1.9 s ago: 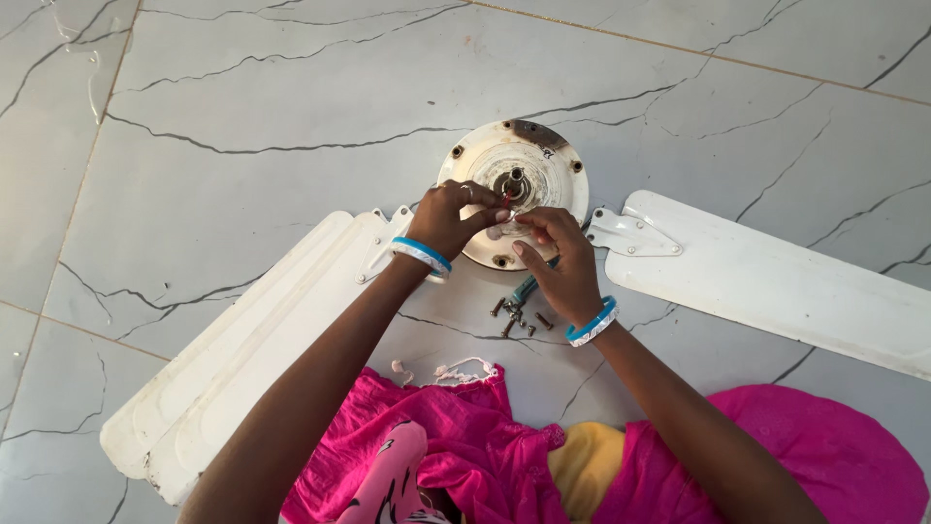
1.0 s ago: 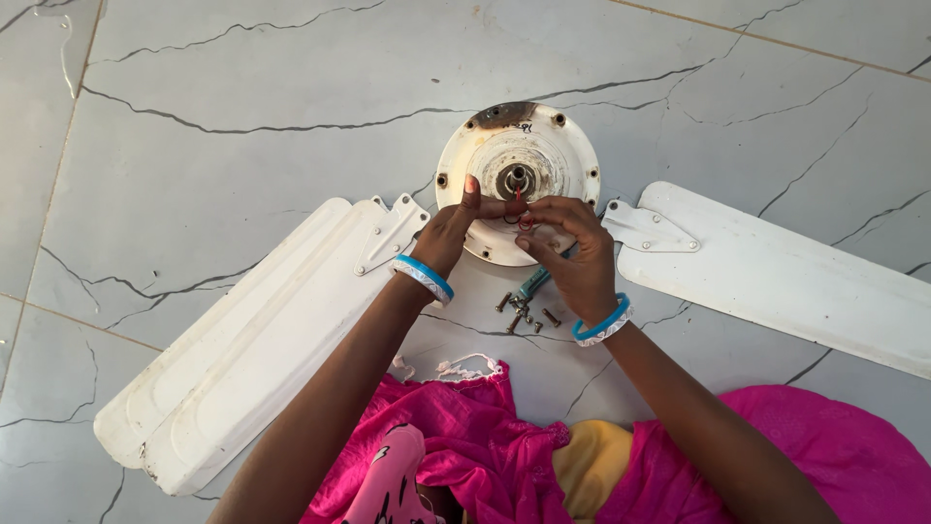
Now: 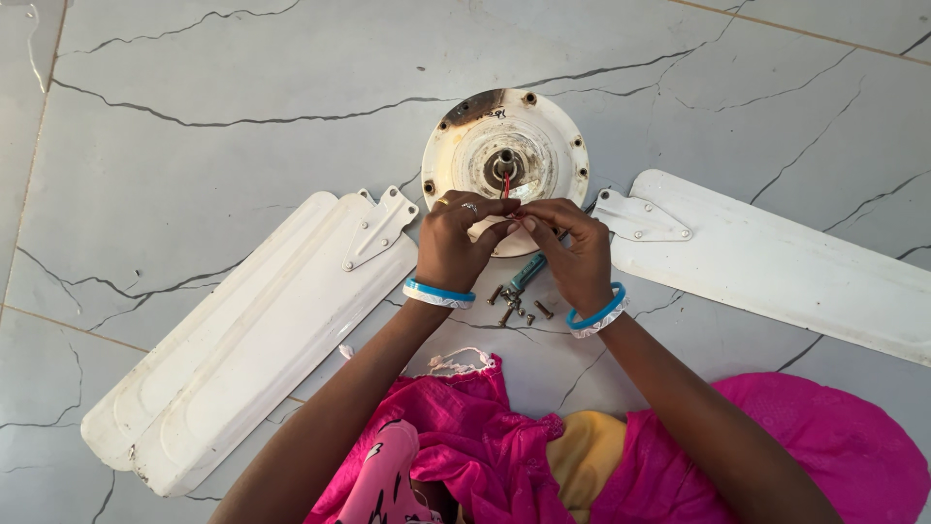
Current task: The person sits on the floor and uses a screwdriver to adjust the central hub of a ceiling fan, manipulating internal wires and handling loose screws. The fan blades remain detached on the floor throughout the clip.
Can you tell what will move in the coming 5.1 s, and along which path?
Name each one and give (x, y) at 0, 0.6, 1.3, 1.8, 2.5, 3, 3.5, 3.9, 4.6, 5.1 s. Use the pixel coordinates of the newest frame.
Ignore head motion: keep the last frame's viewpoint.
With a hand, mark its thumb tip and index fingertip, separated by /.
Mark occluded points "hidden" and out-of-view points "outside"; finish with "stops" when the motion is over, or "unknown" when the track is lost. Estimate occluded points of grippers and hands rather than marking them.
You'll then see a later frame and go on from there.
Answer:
left hand: (514, 224)/(516, 201) (514, 223)/(519, 206) (518, 224)/(519, 207) (517, 224)/(514, 207) (497, 210)/(492, 204) (498, 218)/(495, 208) (516, 234)/(499, 213) (507, 221)/(500, 211) (505, 224)/(493, 217) (507, 223)/(487, 219)

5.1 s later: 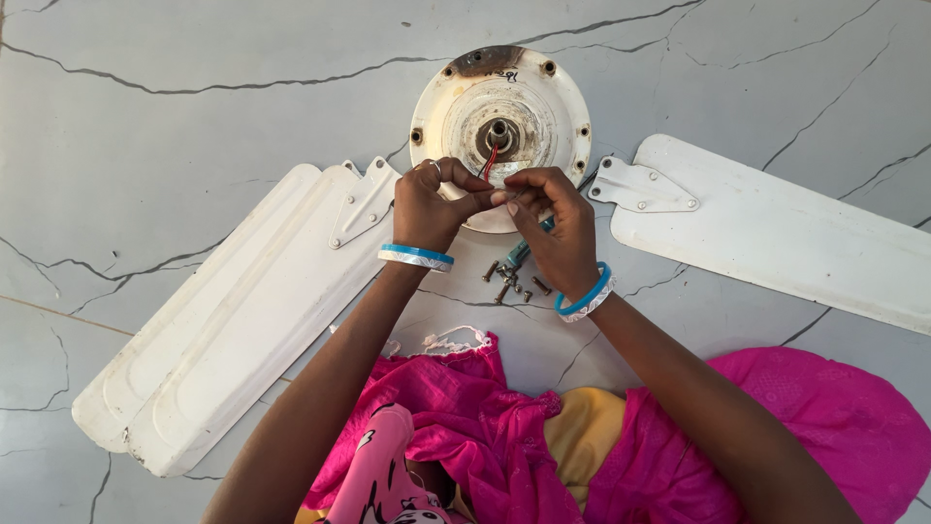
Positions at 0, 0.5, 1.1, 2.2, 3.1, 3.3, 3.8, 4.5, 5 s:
left hand: (501, 199)/(479, 195) (434, 184)/(463, 163) (479, 210)/(452, 148) (507, 228)/(450, 123) (506, 234)/(456, 115) stops
right hand: (510, 204)/(511, 180) (553, 166)/(565, 119) (549, 232)/(558, 181) (547, 231)/(545, 217) (556, 226)/(575, 177) (552, 223)/(566, 176) (550, 226)/(546, 189) stops

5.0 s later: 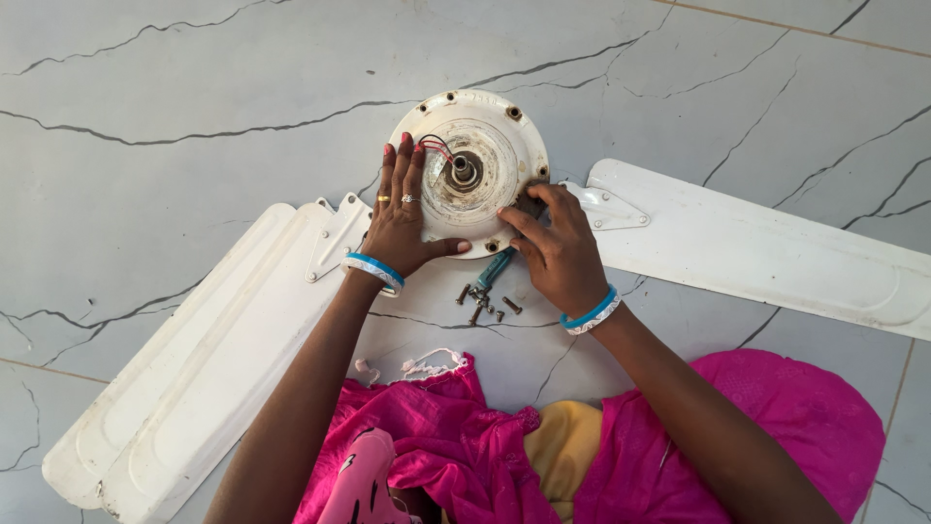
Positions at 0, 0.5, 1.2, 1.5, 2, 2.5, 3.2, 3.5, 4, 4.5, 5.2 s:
left hand: (470, 256)/(419, 145) (470, 255)/(416, 147) (485, 256)/(449, 156) (487, 240)/(449, 155) (466, 253)/(445, 157) (478, 235)/(432, 149) (494, 243)/(444, 150) (496, 250)/(456, 164) (489, 256)/(456, 168) (482, 250)/(452, 156) (501, 214)/(468, 150)
right hand: (512, 242)/(503, 211) (513, 243)/(509, 224) (507, 250)/(540, 191) (522, 228)/(537, 202) (536, 205)/(555, 166) (528, 214)/(548, 164) (541, 199)/(554, 173) (527, 230)/(549, 166) (534, 224)/(551, 188) (534, 227)/(542, 200) (532, 248)/(536, 209)

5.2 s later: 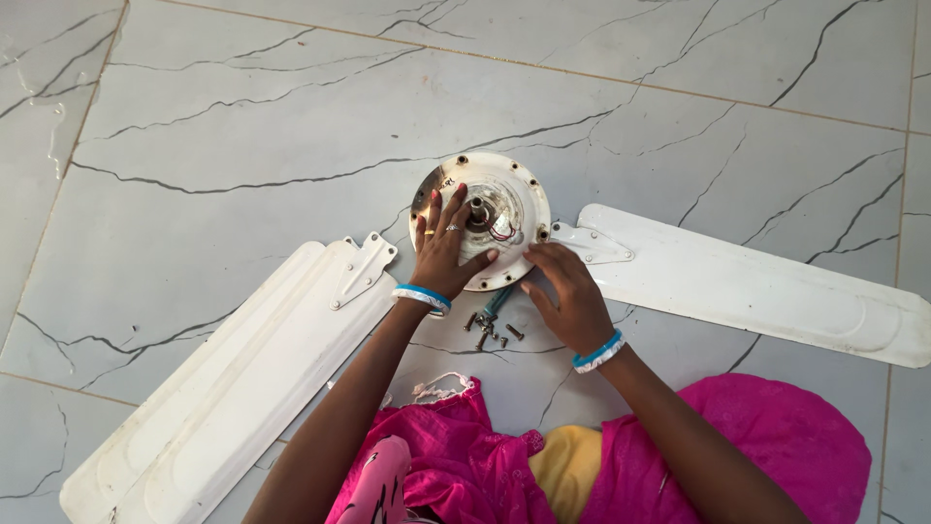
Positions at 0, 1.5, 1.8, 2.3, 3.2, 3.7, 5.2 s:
left hand: (496, 258)/(468, 203) (512, 261)/(497, 252) (507, 259)/(489, 251) (499, 257)/(492, 251) (490, 251)/(488, 246) (490, 249)/(497, 247) (491, 257)/(489, 250)
right hand: (524, 286)/(527, 252) (512, 270)/(509, 253) (509, 277)/(505, 249) (505, 282)/(503, 250) (519, 268)/(517, 244) (509, 268)/(506, 246) (530, 253)/(525, 232)

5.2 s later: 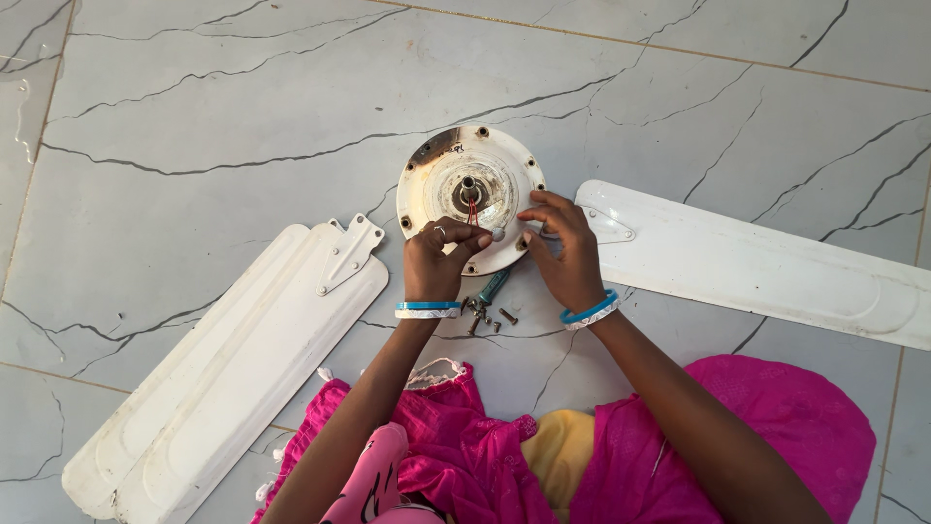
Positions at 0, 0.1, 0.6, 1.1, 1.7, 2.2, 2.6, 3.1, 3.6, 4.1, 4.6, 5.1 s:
left hand: (486, 241)/(484, 234) (483, 235)/(485, 228) (400, 201)/(472, 189) (405, 218)/(461, 198) (417, 222)/(458, 195) (425, 223)/(459, 193) (427, 225)/(458, 195) (422, 224)/(426, 197) (498, 258)/(434, 180) (497, 253)/(436, 180) (503, 268)/(439, 183) (497, 268)/(441, 179)
right hand: (526, 238)/(521, 215) (522, 239)/(519, 219) (523, 244)/(520, 217) (502, 255)/(502, 227) (514, 245)/(515, 233) (512, 243)/(516, 232) (532, 227)/(540, 191) (508, 262)/(523, 216) (503, 262)/(549, 182) (504, 259)/(545, 180) (504, 265)/(542, 184) (511, 264)/(539, 204)

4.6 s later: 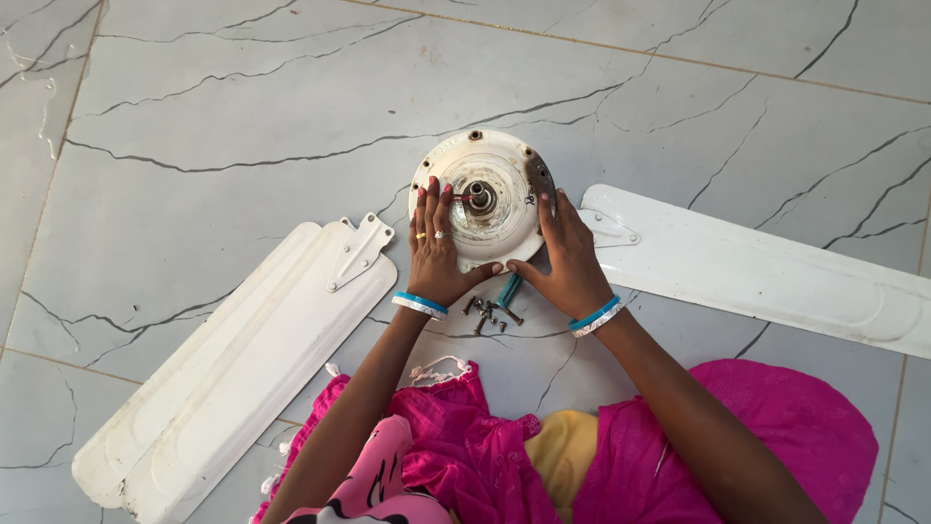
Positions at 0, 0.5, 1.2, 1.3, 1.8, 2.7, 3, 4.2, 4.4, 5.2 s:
left hand: (506, 271)/(444, 187) (499, 272)/(446, 183) (498, 277)/(449, 186) (498, 277)/(449, 186) (500, 275)/(446, 186) (445, 253)/(371, 183) (504, 284)/(451, 209) (492, 271)/(453, 197) unknown
right hand: (507, 269)/(546, 189) (514, 267)/(542, 208) (504, 275)/(545, 214) (505, 278)/(544, 220) (511, 291)/(540, 230) (528, 262)/(547, 224) (523, 266)/(551, 213) (526, 290)/(516, 246) (518, 294)/(510, 259) (572, 245)/(552, 205)

